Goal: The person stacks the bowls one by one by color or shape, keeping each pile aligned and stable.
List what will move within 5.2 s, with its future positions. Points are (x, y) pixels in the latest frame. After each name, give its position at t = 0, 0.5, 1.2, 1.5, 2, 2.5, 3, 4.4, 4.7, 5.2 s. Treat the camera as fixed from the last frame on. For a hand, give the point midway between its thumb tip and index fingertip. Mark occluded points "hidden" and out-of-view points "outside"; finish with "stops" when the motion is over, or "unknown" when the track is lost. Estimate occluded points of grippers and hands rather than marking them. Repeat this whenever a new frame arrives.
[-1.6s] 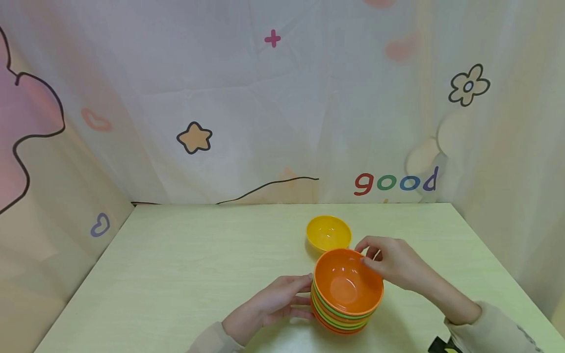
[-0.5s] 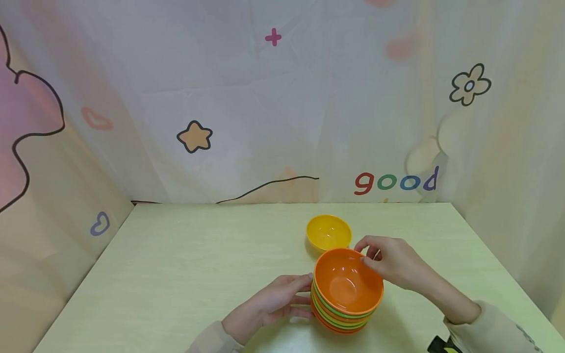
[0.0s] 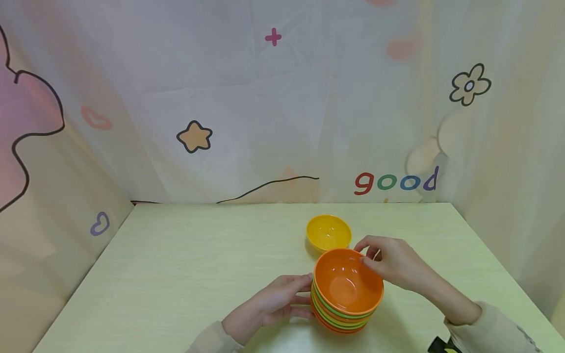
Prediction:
right hand: (355, 252) (357, 241) (359, 231) (358, 230) (352, 230) (346, 227) (342, 225) stops

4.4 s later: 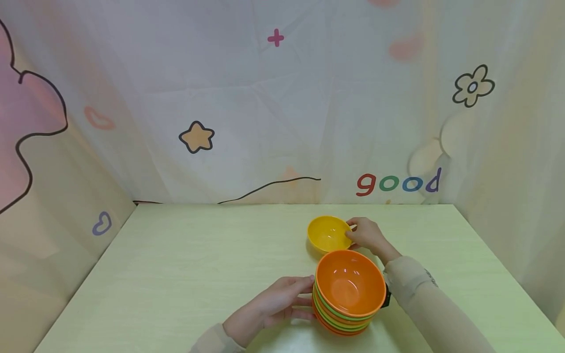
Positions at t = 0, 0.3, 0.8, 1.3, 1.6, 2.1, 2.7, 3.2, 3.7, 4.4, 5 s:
yellow plastic bowl: (330, 234) (330, 235) (330, 235) (332, 233) (333, 232) (337, 227) (340, 221) (341, 222) (346, 227) (350, 248) (355, 262)
right hand: (342, 227) (342, 227) (343, 228) (346, 225) (346, 223) (349, 219) (351, 210) (353, 208) (354, 212) (356, 227) (360, 237)

